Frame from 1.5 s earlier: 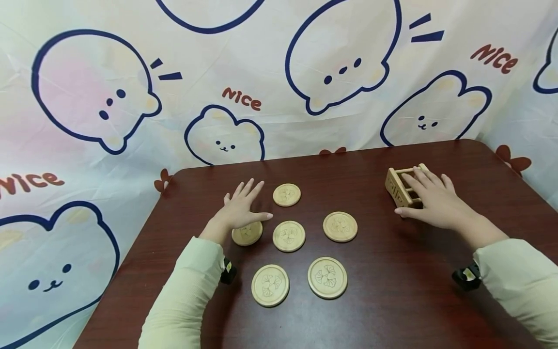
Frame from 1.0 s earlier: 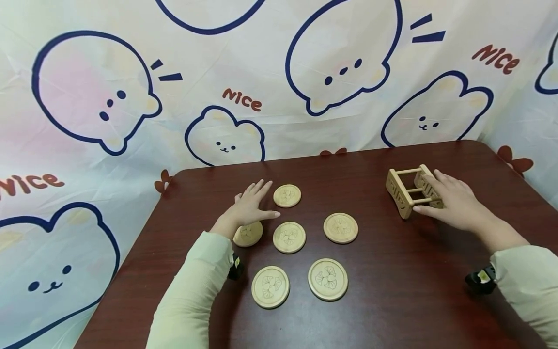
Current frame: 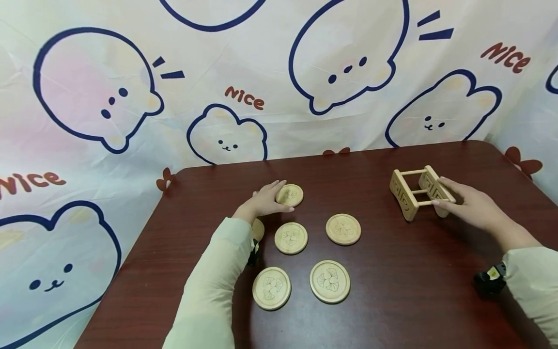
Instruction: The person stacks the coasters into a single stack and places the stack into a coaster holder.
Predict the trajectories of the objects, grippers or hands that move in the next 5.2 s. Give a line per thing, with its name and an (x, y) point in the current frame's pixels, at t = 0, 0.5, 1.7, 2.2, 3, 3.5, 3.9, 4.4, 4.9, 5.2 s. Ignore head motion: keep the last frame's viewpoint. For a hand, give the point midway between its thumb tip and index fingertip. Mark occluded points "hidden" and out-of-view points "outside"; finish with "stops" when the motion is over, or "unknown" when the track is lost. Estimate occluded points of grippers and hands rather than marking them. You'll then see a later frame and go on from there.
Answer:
round wooden coaster: (289, 196) (290, 196) (293, 198) (300, 203) (307, 205) stops

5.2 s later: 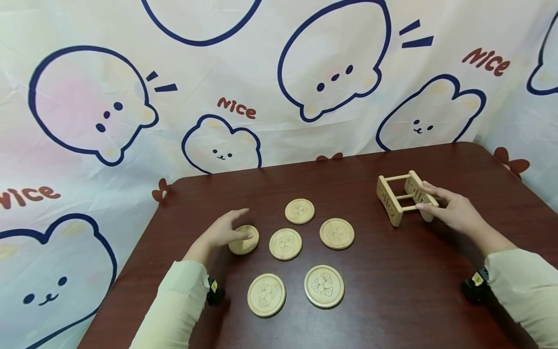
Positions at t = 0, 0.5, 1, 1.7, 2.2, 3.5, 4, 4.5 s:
round wooden coaster: (243, 240) (243, 240) (244, 239) (244, 239) hidden (258, 225) (271, 216) (281, 211)
left hand: (245, 222) (239, 235) (239, 238) (238, 239) unknown

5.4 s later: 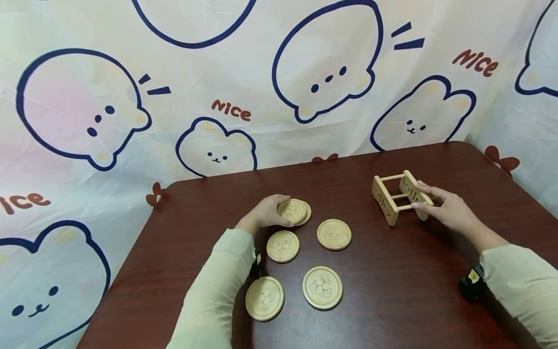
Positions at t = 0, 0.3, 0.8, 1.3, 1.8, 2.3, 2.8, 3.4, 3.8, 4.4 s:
left hand: (286, 210) (289, 210) (291, 209) (291, 207) (282, 208) (270, 218) (267, 237) (267, 265) (268, 275) (266, 291)

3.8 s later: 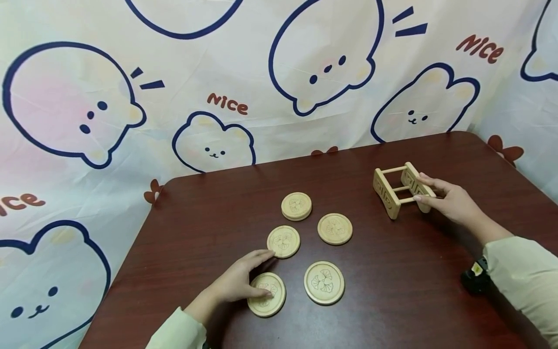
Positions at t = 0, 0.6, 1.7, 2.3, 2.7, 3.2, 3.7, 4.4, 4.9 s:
round wooden coaster: (266, 295) (266, 295) (266, 292) (267, 290) (269, 277) (278, 249) (284, 225) (289, 208) (291, 202)
left hand: (268, 272) (266, 289) (261, 293) (261, 290) (262, 276) (272, 249) (278, 225) (283, 207) (285, 201)

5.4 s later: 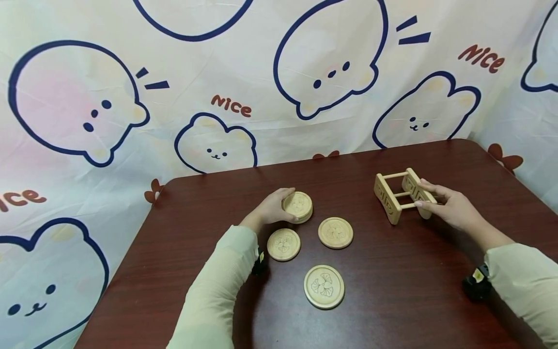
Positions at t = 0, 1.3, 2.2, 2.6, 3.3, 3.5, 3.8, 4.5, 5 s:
left hand: (291, 202) (289, 203) (281, 212) (278, 223) (278, 239) (279, 241) stops

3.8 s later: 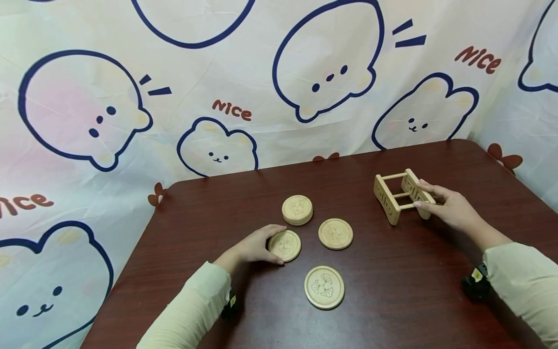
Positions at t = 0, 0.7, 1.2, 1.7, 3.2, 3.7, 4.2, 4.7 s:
round wooden coaster: (284, 245) (285, 246) (284, 245) (284, 233) (291, 205) (294, 205) stops
left hand: (280, 244) (280, 246) (279, 246) (278, 233) (286, 204) unknown

